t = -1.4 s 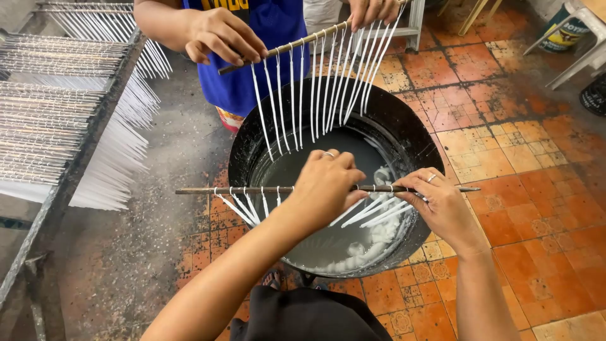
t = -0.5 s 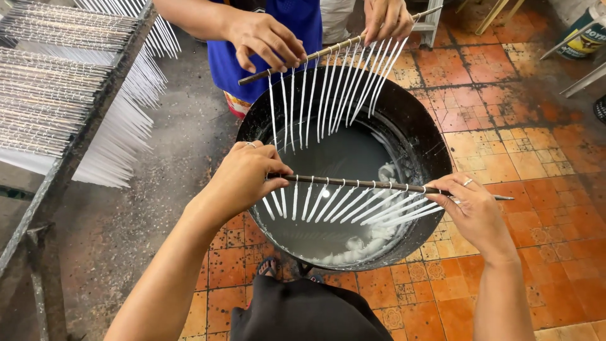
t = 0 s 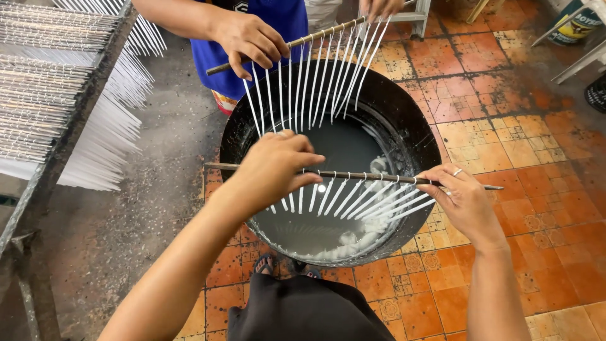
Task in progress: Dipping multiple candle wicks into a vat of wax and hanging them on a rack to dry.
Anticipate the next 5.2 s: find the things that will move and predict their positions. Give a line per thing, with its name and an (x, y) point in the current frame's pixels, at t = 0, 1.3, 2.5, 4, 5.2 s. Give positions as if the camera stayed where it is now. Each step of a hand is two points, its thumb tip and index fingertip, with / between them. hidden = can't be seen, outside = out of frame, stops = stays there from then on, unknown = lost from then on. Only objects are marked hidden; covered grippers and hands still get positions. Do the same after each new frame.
wooden stick with hanging white candle wicks: (350, 179) (350, 171) (338, 143) (374, 137) (362, 170)
left hand: (322, 181)/(323, 159) (335, 173)/(322, 173) (326, 146)/(320, 152) (353, 142)/(347, 139) (301, 178)/(304, 173)
right hand: (421, 188)/(419, 178) (513, 175)/(507, 171) (380, 224)/(378, 211) (398, 131)/(393, 121) (395, 163)/(389, 157)

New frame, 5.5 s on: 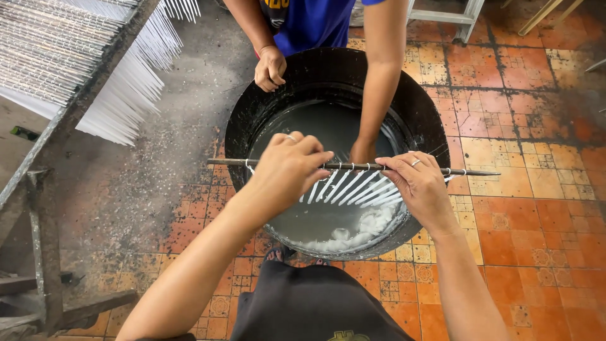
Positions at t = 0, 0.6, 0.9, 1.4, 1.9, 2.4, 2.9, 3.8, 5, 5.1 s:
wooden stick with hanging white candle wicks: (352, 170) (358, 173) (358, 172) (347, 130) (331, 140) (328, 180) (333, 180) (352, 130) (367, 156) (366, 155)
left hand: (326, 174)/(328, 159) (340, 175)/(342, 165) (342, 174)/(343, 166) (335, 130)/(334, 125) (320, 147)/(317, 145) (310, 188)/(318, 186) (312, 188)/(320, 186) (328, 126)/(331, 127) (352, 160)/(351, 149) (347, 158)/(347, 148)
right hand: (385, 170)/(380, 162) (386, 172)/(380, 164) (385, 171)/(380, 163) (400, 170)/(397, 156) (365, 198)/(362, 188) (358, 203)/(356, 197) (360, 204)/(357, 196) (384, 134)/(385, 115) (401, 155)/(401, 148) (401, 154)/(401, 148)

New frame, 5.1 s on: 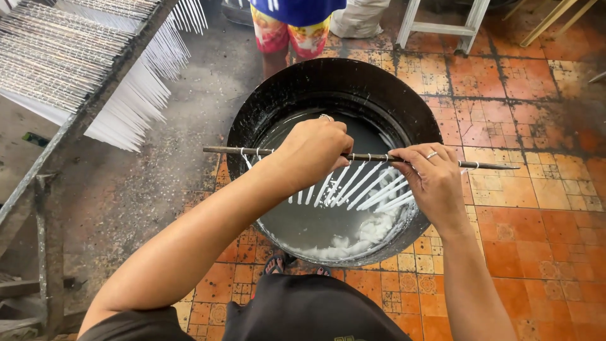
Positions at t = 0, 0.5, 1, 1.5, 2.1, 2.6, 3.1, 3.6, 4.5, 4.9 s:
wooden stick with hanging white candle wicks: (360, 161) (349, 120) (332, 122) (326, 182) (324, 194) (331, 148) (346, 127) (358, 109) (359, 131) (358, 130)
left hand: (342, 164)/(342, 154) (333, 121)/(332, 115) (320, 127)/(319, 124) (307, 189)/(315, 186) (308, 200)/(313, 197) (317, 145)/(318, 149) (326, 127)/(325, 122) (334, 107)/(335, 97) (345, 130)/(345, 120) (342, 129)/(339, 122)
right hand: (393, 160)/(393, 154) (405, 142)/(408, 128) (372, 185)/(370, 175) (357, 203)/(354, 198) (352, 207)/(349, 202) (374, 193)/(375, 178) (405, 137)/(410, 118) (399, 109)/(398, 98) (395, 129)/(397, 122) (388, 132)/(391, 114)

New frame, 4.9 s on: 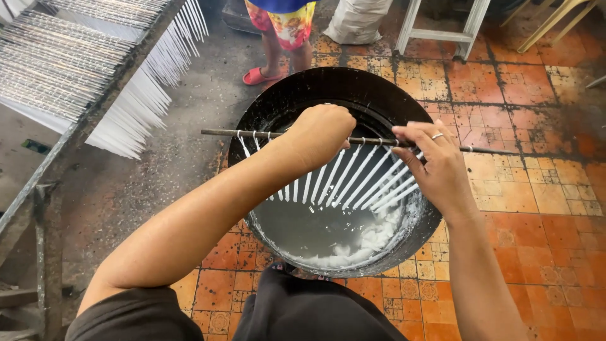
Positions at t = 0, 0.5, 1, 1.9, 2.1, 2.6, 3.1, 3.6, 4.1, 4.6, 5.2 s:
wooden stick with hanging white candle wicks: (362, 145) (343, 115) (330, 164) (325, 192) (327, 174) (336, 149) (361, 120) (374, 100) (374, 116) (367, 127) (361, 123)
left hand: (345, 142)/(342, 136) (331, 118)/(331, 110) (316, 169)/(320, 169) (307, 198)/(316, 196) (309, 180)/(316, 179) (323, 150)/(322, 146) (338, 116)/(339, 106) (341, 81)/(359, 92) (356, 119)/(346, 109) (351, 126)/(335, 124) (343, 126)/(335, 121)
right hand: (392, 148)/(394, 130) (385, 189)/(384, 178) (358, 223)/(356, 213) (352, 228)/(350, 218) (352, 230)/(350, 220) (385, 190)/(385, 178) (383, 119)/(386, 102) (399, 100)/(396, 85) (400, 119)/(397, 105) (445, 143)/(451, 115) (446, 133)/(443, 115)

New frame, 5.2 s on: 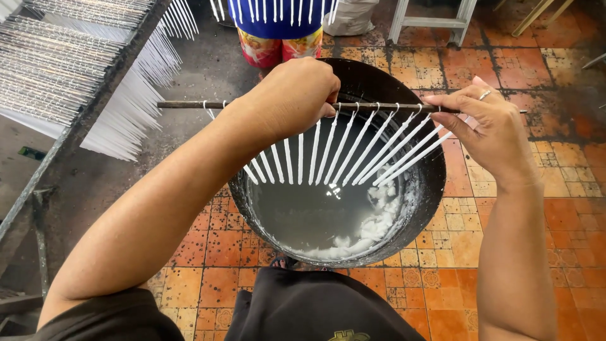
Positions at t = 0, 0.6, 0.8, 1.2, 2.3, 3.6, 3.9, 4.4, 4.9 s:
wooden stick with hanging white candle wicks: (348, 112) (327, 100) (325, 117) (319, 169) (337, 144) (360, 125) (364, 132) (364, 134) (378, 132)
left hand: (332, 115)/(323, 111) (315, 102)/(313, 97) (313, 121)/(312, 114) (303, 174)/(308, 174) (316, 140)/(319, 146) (241, 125)/(246, 116) (240, 137)/(244, 130) (235, 137)/(239, 135) (360, 142)/(352, 126)
right hand: (433, 117)/(429, 99) (387, 159)/(390, 140) (366, 184)/(366, 171) (349, 204)/(345, 195) (379, 151)/(381, 137) (427, 117)/(430, 104) (430, 128)/(435, 113) (416, 129)/(415, 117) (412, 131)/(409, 118)

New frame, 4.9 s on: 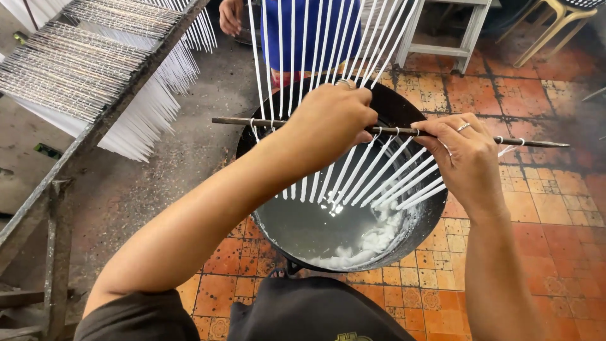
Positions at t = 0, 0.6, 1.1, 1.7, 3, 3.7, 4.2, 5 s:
wooden stick with hanging white candle wicks: (386, 135) (375, 138) (344, 137) (326, 185) (339, 155) (321, 157) (317, 152) (314, 150)
left hand: (370, 144)/(363, 130) (355, 139)/(356, 131) (332, 139)/(332, 132) (308, 186)/(314, 187) (308, 148)/(319, 154) (303, 144)/(309, 146) (305, 145)/(309, 141) (312, 147)/(318, 141)
right hand: (418, 135)/(416, 123) (399, 135)/(399, 128) (391, 161)/(392, 147) (346, 225)/(343, 217) (318, 231)/(318, 222) (338, 168)/(343, 156) (331, 162)/(334, 154) (322, 154)/(331, 130)

